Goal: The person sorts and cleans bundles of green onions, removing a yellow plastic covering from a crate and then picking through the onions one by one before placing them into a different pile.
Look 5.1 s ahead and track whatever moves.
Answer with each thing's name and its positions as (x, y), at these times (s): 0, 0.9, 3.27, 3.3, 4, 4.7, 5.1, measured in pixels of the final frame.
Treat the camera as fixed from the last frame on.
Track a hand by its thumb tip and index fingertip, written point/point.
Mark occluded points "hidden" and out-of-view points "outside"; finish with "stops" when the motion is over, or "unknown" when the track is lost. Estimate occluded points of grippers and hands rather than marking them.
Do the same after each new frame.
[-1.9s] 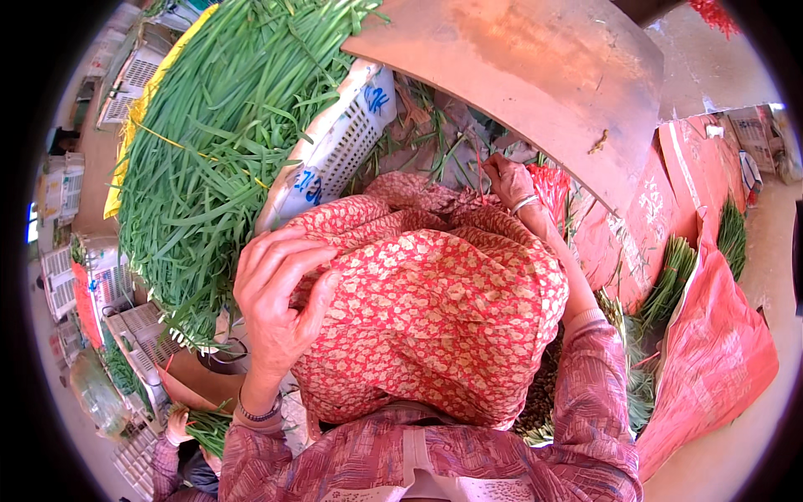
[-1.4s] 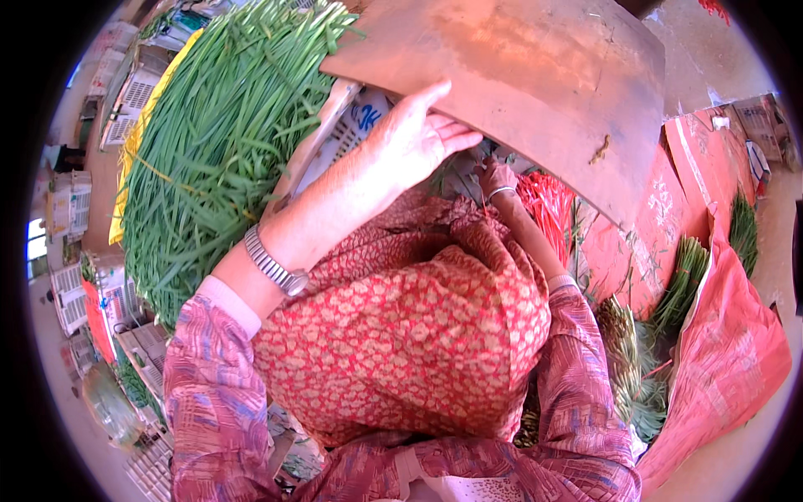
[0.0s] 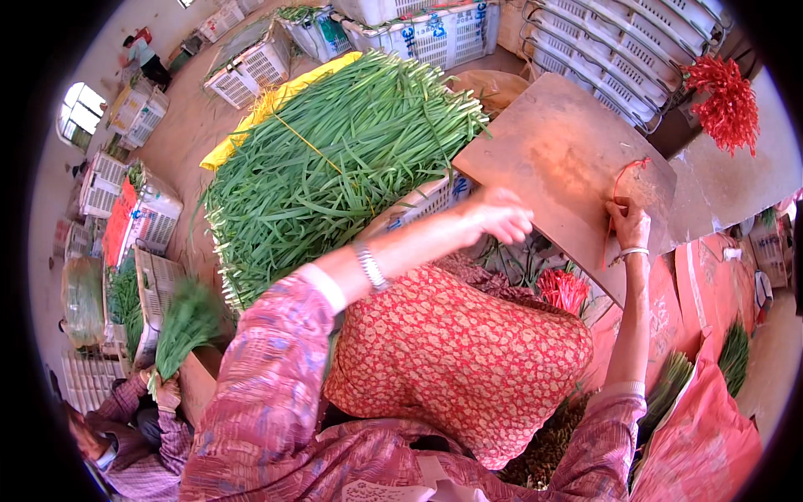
red plastic tie string: (615, 195) (592, 185) stops
bunch of green onions: hidden (368, 142) (283, 296) (287, 288) (258, 273) (214, 260) (234, 243)
left hand: (529, 215)/(528, 218) (429, 147)/(416, 118) (259, 297)/(299, 274) (262, 307)/(299, 285) (290, 347)/(297, 297) (237, 313)/(218, 276) (243, 304)/(230, 270)
right hand: (610, 204)/(615, 204) (505, 138)/(510, 132) (292, 74)/(300, 10) (290, 84)/(299, 23) (233, 263)/(270, 210) (203, 208)/(167, 194) (252, 103)/(243, 101)

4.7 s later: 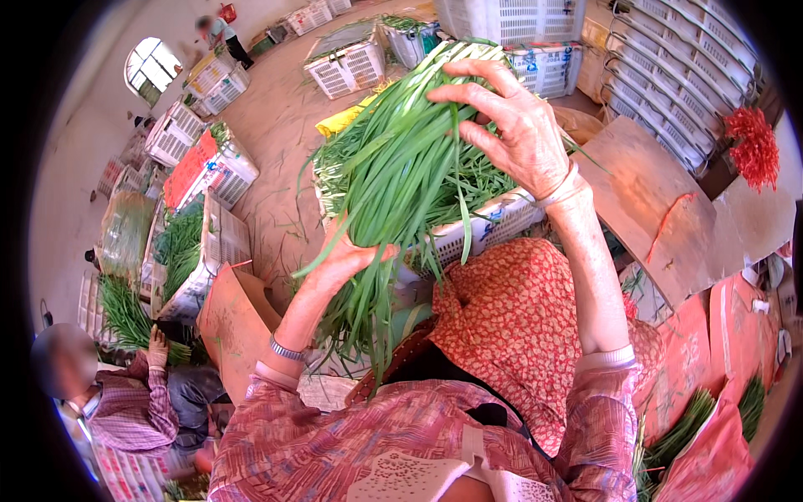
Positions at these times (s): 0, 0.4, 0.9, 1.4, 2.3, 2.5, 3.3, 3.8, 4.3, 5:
bunch of green onions: (389, 188) (398, 185) (380, 193) (396, 202) (410, 165) (400, 165) (400, 167) (396, 195) (386, 206) (414, 227)
left hand: (395, 245)/(385, 205) (387, 245)/(382, 210) (367, 265)/(369, 232) (372, 270)/(382, 239) (385, 219)/(377, 182) (365, 211)/(354, 163) (342, 211)/(358, 151) (335, 213)/(374, 162) (316, 223)/(354, 180) (346, 224)/(390, 200)
right hand: (462, 125)/(443, 96) (531, 76)/(513, 70) (522, 202)/(527, 144) (521, 137)/(509, 135) (533, 129)/(543, 136) (580, 142)/(588, 148) (568, 185)/(571, 184) (475, 176)/(473, 165) (570, 202)/(572, 190) (511, 160)/(511, 162)

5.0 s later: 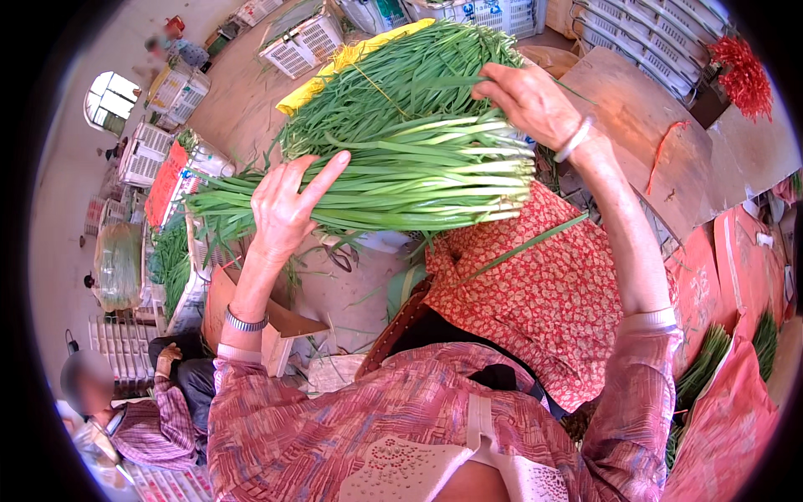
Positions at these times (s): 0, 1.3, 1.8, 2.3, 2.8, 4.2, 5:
bunch of green onions: (383, 182) (364, 170) (368, 158) (388, 179) (407, 193) (395, 191) (394, 195)
left hand: (310, 193)/(348, 156) (300, 202)/(310, 155) (349, 243)/(359, 210) (373, 256)/(392, 228) (377, 268)/(391, 243) (379, 268)/(393, 270) (369, 278)/(398, 263)
right hand: (482, 90)/(483, 93) (560, 115)/(559, 108) (491, 89)/(507, 58) (452, 118)/(435, 90) (432, 133)/(420, 117) (451, 114)/(468, 97) (444, 120)/(449, 109)

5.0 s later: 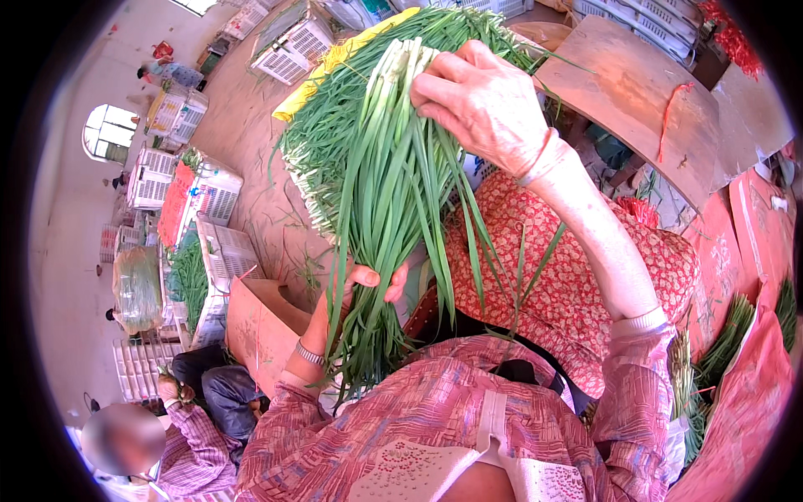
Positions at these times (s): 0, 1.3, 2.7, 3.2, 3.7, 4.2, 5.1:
bunch of green onions: (389, 195) (365, 193) (518, 204) (508, 193) (464, 181) (440, 204) (422, 162)
left hand: (376, 281)/(404, 262) (353, 282)/(382, 271) (512, 100)/(501, 68) (477, 65)/(469, 45) outside (216, 38)/(222, 30) (243, 24)/(269, 7)
right hand: (429, 110)/(432, 98) (544, 91)/(550, 79) (521, 80)/(507, 62) (493, 37)/(489, 35) outside outside/(661, 7) outside

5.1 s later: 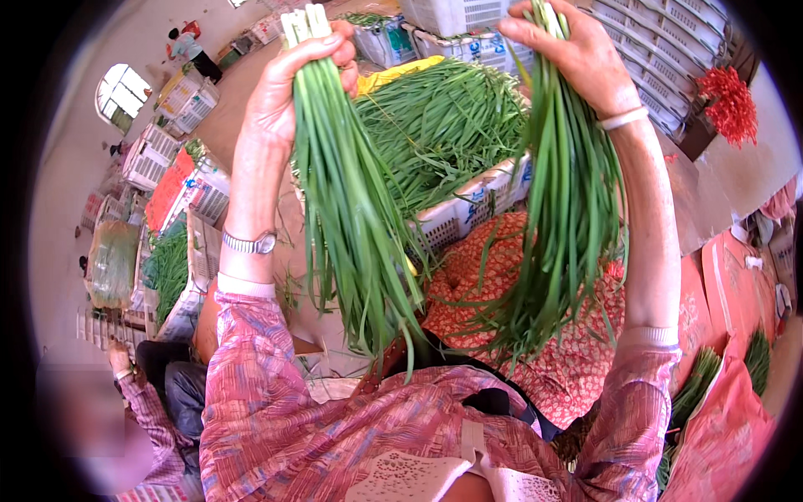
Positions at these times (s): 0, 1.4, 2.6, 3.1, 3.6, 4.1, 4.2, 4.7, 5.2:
bunch of green onions: (452, 201) (464, 153) (414, 55) (346, 18) (425, 165) (427, 160) (437, 150) (432, 146) (425, 168)
left hand: (338, 40)/(357, 32) outside outside (471, 36)/(490, 20) (513, 226)/(524, 221) (501, 230)/(520, 221) (505, 226)/(523, 218) (501, 226)/(520, 214) (503, 231)/(524, 222)
right hand: (506, 28)/(509, 25) (587, 110)/(567, 67) (517, 113)/(528, 114) (582, 229)/(582, 227) (585, 233)/(586, 234) (576, 234)/(576, 233) (578, 238)/(578, 237) (576, 238)/(575, 236) (548, 246)/(549, 250)

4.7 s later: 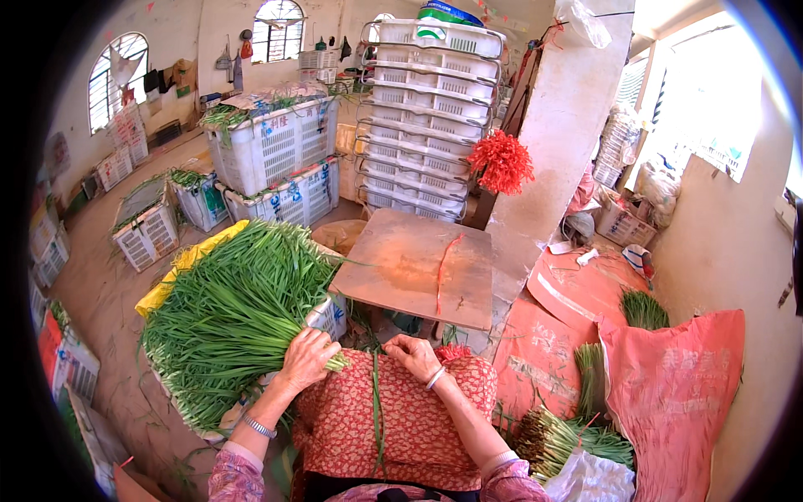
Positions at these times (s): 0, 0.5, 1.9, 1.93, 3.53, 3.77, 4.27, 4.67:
bunch of green onions: (248, 314) (248, 335) (255, 335) (257, 335) (491, 251) (458, 282) (445, 273) (441, 269)
long single green leaf: (376, 407) (376, 407) (378, 386) (375, 383) hidden hidden hidden hidden
left hand: (326, 365)/(335, 350) (329, 369)/(341, 355) (348, 366)/(351, 355) (347, 367)/(350, 355) (462, 213)/(455, 207) (410, 243)/(410, 245) (388, 250)/(371, 246) (385, 337)/(408, 316)
right hand: (389, 348)/(390, 347) (371, 365)/(376, 368) (399, 327)/(397, 320) (400, 320)/(397, 313) (497, 275)/(506, 241) (453, 292)/(457, 258) (428, 277)/(430, 248) (431, 285)/(432, 247)

